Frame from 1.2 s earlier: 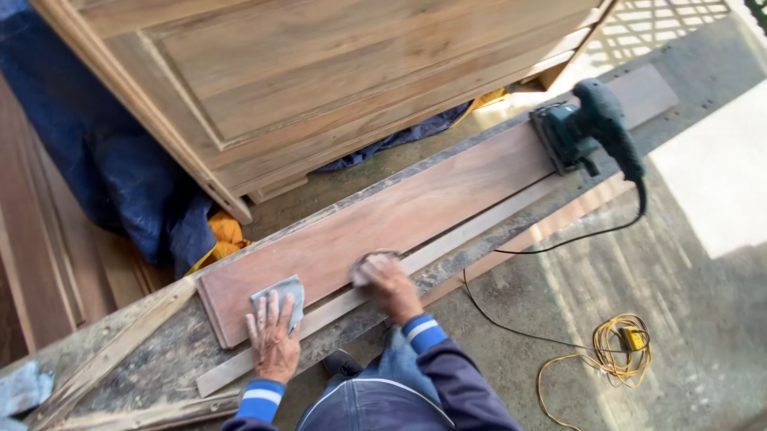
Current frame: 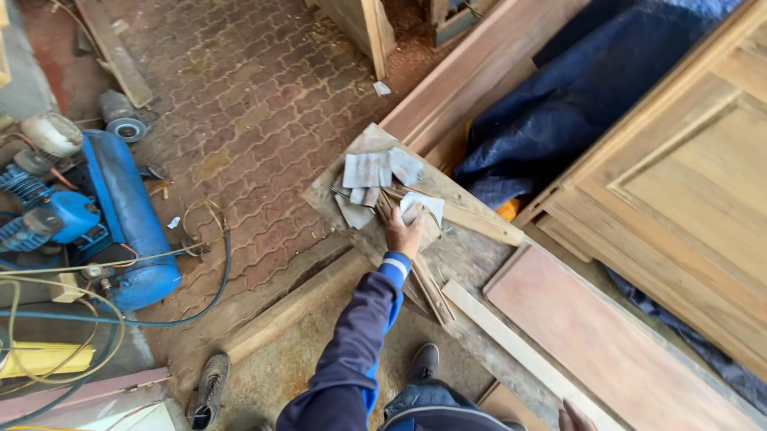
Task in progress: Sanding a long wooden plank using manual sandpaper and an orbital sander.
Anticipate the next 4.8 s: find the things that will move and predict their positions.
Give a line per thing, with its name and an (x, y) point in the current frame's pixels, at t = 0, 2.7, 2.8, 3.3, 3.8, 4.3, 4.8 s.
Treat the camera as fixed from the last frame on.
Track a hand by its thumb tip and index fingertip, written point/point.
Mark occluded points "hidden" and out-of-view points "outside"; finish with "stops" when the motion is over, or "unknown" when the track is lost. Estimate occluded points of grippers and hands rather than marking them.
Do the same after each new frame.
left hand: (424, 217)/(411, 207) outside outside unknown

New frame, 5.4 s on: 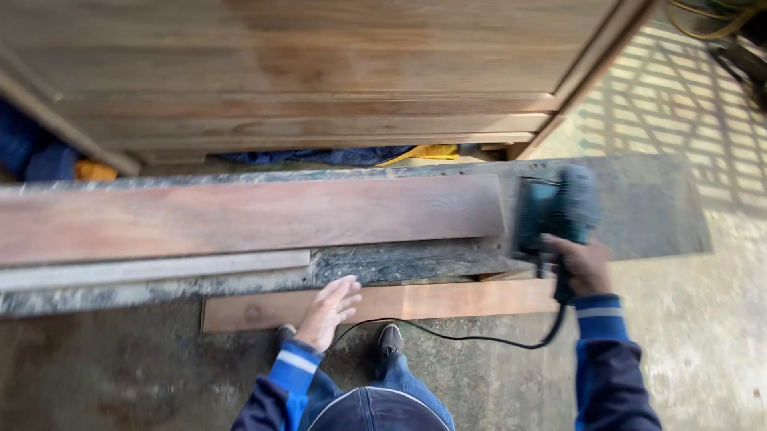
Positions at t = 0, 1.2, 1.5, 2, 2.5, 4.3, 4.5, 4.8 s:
long reddish wooden plank: (198, 219) (232, 215) (232, 216) (216, 228) (151, 200) (50, 245) (110, 243) (171, 230)
left hand: (343, 284)/(355, 280) (247, 216)/(220, 180) (246, 211)/(227, 182) (235, 213)/(223, 196) (215, 187)/(194, 179) (44, 268)/(63, 270) (111, 266)/(118, 269) (136, 250)/(144, 259)
right hand: (546, 239)/(553, 243) (327, 248)/(325, 249) (329, 249)/(335, 256) (330, 259)/(332, 268) (250, 239)/(250, 233) unknown

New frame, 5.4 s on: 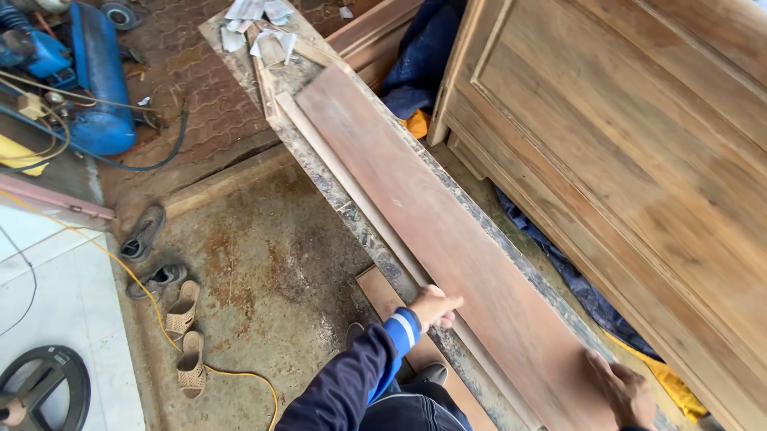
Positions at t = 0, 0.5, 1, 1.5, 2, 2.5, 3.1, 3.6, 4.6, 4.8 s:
long reddish wooden plank: (470, 273) (488, 292) (491, 284) (488, 280) (493, 285) (489, 283) (468, 267) (449, 220) (466, 259) (466, 259)
light blue sandpaper sheet: (276, 43) (276, 43) (276, 43) (276, 43) (276, 43) (276, 43) (276, 43) (276, 43) (369, 180) (394, 216)
left hand: (460, 297)/(454, 304) (480, 301)/(472, 302) (482, 289)/(476, 278) (528, 310)/(538, 276) (530, 317)/(539, 277) (517, 315)/(538, 280) (512, 315)/(533, 282) (420, 158)/(408, 134) unknown
right hand: (591, 353)/(598, 372) (599, 386)/(601, 378) (707, 391)/(720, 394) outside outside (595, 403)/(633, 414) outside (463, 283)/(484, 273) (357, 201)/(374, 195) (382, 241)/(416, 233)

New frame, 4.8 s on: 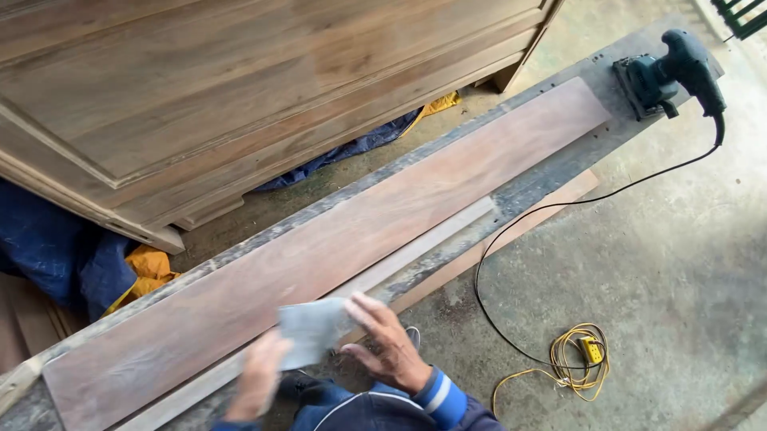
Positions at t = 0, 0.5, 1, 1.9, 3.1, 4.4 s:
light blue sandpaper sheet: (312, 332) (510, 293) (524, 235) (433, 197) (435, 200) (408, 212)
folded brown sandpaper: hidden hidden hidden (505, 156) (465, 200) (488, 148)
left hand: (281, 347)/(285, 344) (502, 300)/(494, 269) (510, 234)/(504, 223) (433, 224)/(436, 191) (436, 228)/(438, 193) (417, 241)/(413, 208)
right hand: (346, 351)/(345, 309) (510, 287)/(502, 277) (508, 242)/(485, 233) (505, 164)/(500, 143) (480, 188)/(471, 167) (484, 158)/(482, 142)

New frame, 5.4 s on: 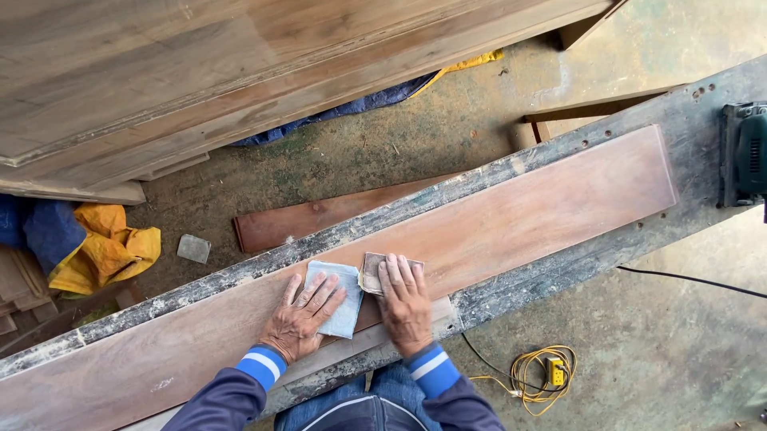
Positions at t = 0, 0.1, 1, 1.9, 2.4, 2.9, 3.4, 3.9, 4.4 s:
light blue sandpaper sheet: (333, 298) (335, 299) (421, 260) (440, 255) (322, 298) stops
folded brown sandpaper: (388, 274) (416, 259) (543, 216) (541, 217) (381, 280) (392, 285) (387, 252) (392, 245) (413, 235)
left hand: (330, 331)/(343, 292) (333, 332)/(345, 292) (414, 287)/(432, 251) (425, 272)/(439, 244) (320, 325)/(332, 287) stops
right hand: (398, 273)/(403, 254) (423, 267)/(424, 249) (529, 227)/(548, 211) (531, 230)/(548, 212) (388, 293)/(384, 263) (405, 287)/(402, 264) (401, 252)/(399, 230) (413, 241)/(403, 222) (426, 240)/(419, 221)

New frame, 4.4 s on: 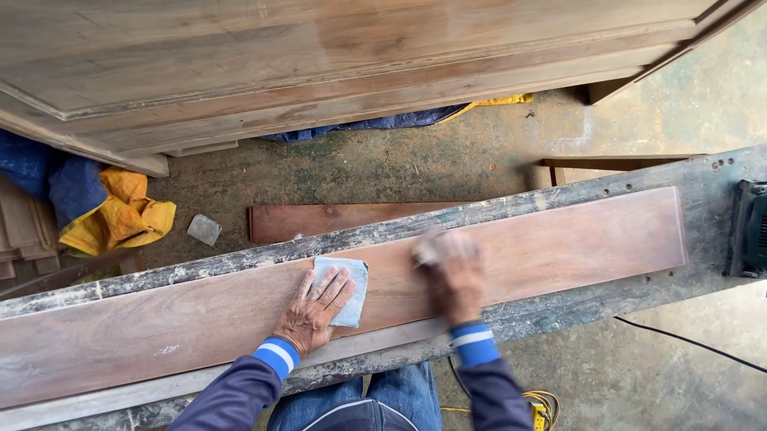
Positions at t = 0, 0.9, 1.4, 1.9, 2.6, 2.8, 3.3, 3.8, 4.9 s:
light blue sandpaper sheet: (340, 290) (337, 289) (335, 288) (335, 290) (334, 289) (335, 290) (488, 263) (402, 282) (246, 311)
folded brown sandpaper: (435, 249) (392, 304) (393, 315) (408, 310) (515, 254) (381, 279) (600, 249) (599, 250) (483, 241)
left hand: (332, 322)/(352, 283) (331, 319)/(351, 283) (327, 319)/(350, 283) (328, 318)/(350, 283) (326, 319)/(349, 282) (328, 318)/(349, 283) (486, 290)/(486, 254) (419, 295)/(413, 272) (288, 312)/(257, 295)
right hand: (446, 256)/(443, 236) (400, 309)/(407, 288) (396, 321)/(405, 300) (416, 311)/(423, 290) (491, 262)/(506, 251) (392, 288)/(397, 264) (588, 262)/(603, 250) (589, 262)/(603, 249) (487, 261)/(477, 237)

